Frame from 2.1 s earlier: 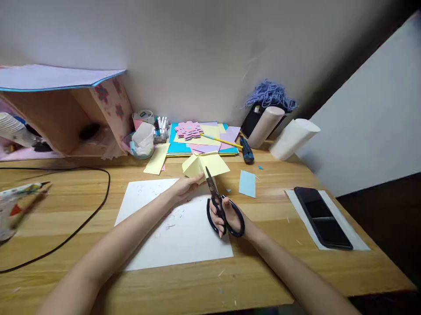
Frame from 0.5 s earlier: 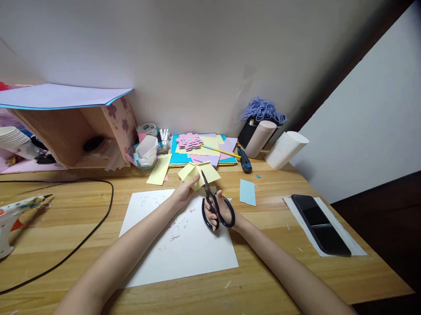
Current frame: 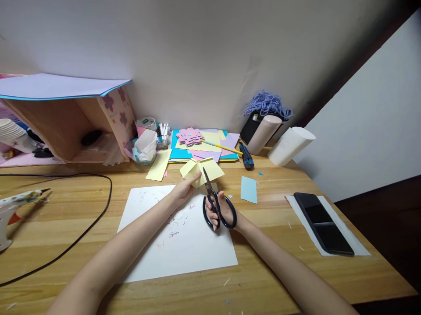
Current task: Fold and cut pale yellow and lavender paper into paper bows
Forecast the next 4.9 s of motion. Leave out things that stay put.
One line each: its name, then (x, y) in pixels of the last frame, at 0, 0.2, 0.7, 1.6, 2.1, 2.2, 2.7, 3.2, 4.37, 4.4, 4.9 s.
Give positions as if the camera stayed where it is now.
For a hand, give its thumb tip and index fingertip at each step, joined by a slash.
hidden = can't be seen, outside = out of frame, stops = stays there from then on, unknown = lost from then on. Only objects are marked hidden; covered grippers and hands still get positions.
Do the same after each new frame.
pale yellow folded paper: (201, 171) (201, 171) (203, 171) (204, 170) (205, 171) (205, 171) (204, 170) (205, 170) (195, 164) (195, 165) (192, 189)
black-handled scissors: (214, 200) (213, 201) (214, 202) (215, 203) (216, 202) (216, 202) (216, 203) (216, 204) (233, 190) (235, 188) (244, 185)
left hand: (201, 172)/(203, 166) (201, 172)/(202, 166) (202, 173)/(204, 166) (201, 174)/(204, 167) (203, 176)/(206, 169) (203, 176)/(206, 169) (203, 176)/(206, 169) (203, 177)/(208, 171) (201, 170)/(199, 163) (202, 172)/(199, 165) (196, 193)/(195, 190)
right hand: (219, 189)/(209, 206) (217, 192)/(210, 207) (222, 191)/(209, 208) (223, 194)/(209, 209) (222, 195)/(211, 210) (221, 196)/(211, 210) (225, 196)/(211, 210) (225, 196)/(210, 211) (225, 183)/(224, 198) (226, 181)/(226, 197) (224, 187)/(234, 188)

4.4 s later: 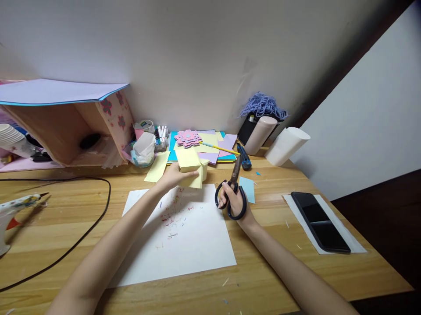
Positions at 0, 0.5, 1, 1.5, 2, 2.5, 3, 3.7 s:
pale yellow folded paper: (193, 166) (190, 190) (204, 199) (222, 178) (211, 178) (204, 175) (185, 166) (184, 171)
black-handled scissors: (232, 189) (241, 185) (236, 186) (251, 184) (239, 188) (233, 191) (222, 209) (220, 211)
left hand: (200, 174)/(197, 166) (194, 194)/(193, 191) (198, 168)/(202, 171) (230, 204)/(230, 195) (215, 182)/(208, 193) (215, 184)/(210, 195) (187, 168)/(178, 175) (196, 175)/(187, 182)
right hand: (223, 182)/(224, 198) (222, 188)/(231, 189) (220, 194)/(230, 192) (238, 176)/(241, 177) (225, 184)/(231, 185) (222, 185)/(224, 190) (228, 198)/(216, 222) (213, 209)/(217, 221)

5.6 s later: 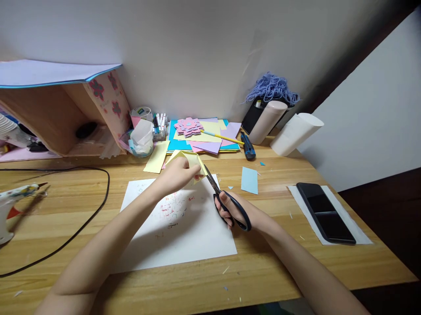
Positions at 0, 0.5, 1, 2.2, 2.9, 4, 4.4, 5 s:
left hand: (198, 171)/(196, 180) (197, 169)/(197, 180) (197, 169)/(196, 179) (198, 170)/(196, 182) (199, 176)/(196, 184) (201, 173)/(199, 188) stops

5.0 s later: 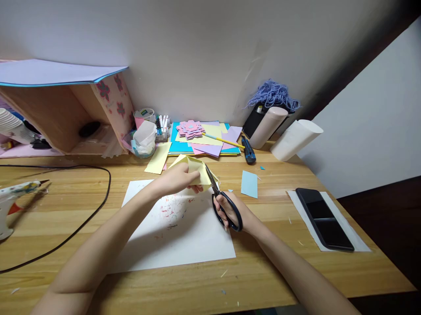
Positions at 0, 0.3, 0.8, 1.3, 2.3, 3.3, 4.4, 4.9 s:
pale yellow folded paper: (196, 168) (196, 168) (193, 169) (190, 168) (190, 167) (190, 167) (181, 199) (182, 197)
black-handled scissors: (220, 199) (220, 200) (219, 200) (219, 204) (220, 203) (221, 201) (236, 178) (239, 183)
left hand: (200, 176)/(202, 190) (199, 178)/(200, 193) (199, 177)/(199, 193) (194, 182)/(191, 195) (198, 184)/(182, 188) (196, 183)/(183, 190) (173, 188)/(174, 190) (176, 189)/(181, 186)
right hand: (218, 195)/(217, 208) (221, 196)/(216, 210) (216, 197)/(218, 210) (222, 196)/(214, 213) (221, 196)/(215, 212) (216, 198)/(217, 211) (237, 180)/(242, 175) (199, 211)/(191, 210)

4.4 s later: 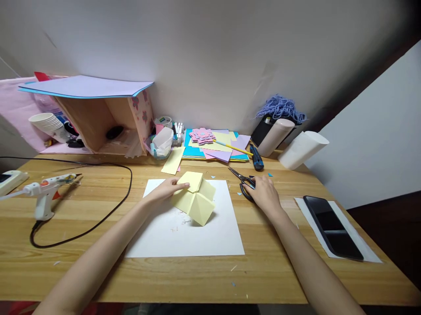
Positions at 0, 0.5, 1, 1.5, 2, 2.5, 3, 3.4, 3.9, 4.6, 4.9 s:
pale yellow folded paper: (195, 197) (196, 195) (199, 187) (201, 190) (200, 196) stops
left hand: (189, 186)/(188, 189) (191, 187)/(195, 185) (195, 192)/(198, 187) (192, 188)/(193, 192) (195, 192)/(193, 197) (196, 190)/(186, 198) (197, 193)/(190, 198) (198, 204)/(196, 192) (198, 202)/(196, 197) (192, 196)/(197, 193) (191, 197)/(193, 198)
right hand: (246, 184)/(251, 179) (212, 208)/(204, 207) (212, 186)/(211, 188) (209, 187)/(210, 187) (208, 189)/(209, 191) (207, 191)/(208, 195) (207, 192)/(207, 194) (209, 192)/(208, 192) (205, 199)/(205, 197) (210, 194)/(207, 196) (209, 194)/(207, 197)

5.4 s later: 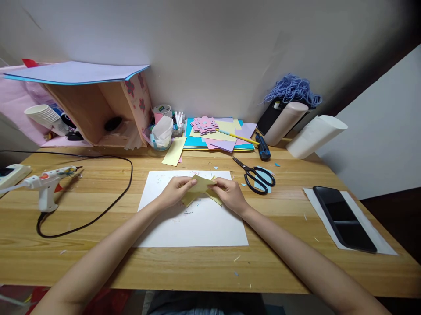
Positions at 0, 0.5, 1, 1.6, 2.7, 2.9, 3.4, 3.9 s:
left hand: (195, 182)/(196, 190) (195, 177)/(195, 187) (200, 186)/(197, 183) (208, 209)/(208, 206) (209, 197)/(206, 199) (211, 197)/(207, 199) (212, 199)/(207, 201) (208, 196)/(206, 198)
right hand: (212, 186)/(208, 189) (209, 189)/(208, 192) (213, 190)/(213, 181) (217, 203)/(216, 199) (222, 195)/(222, 195) stops

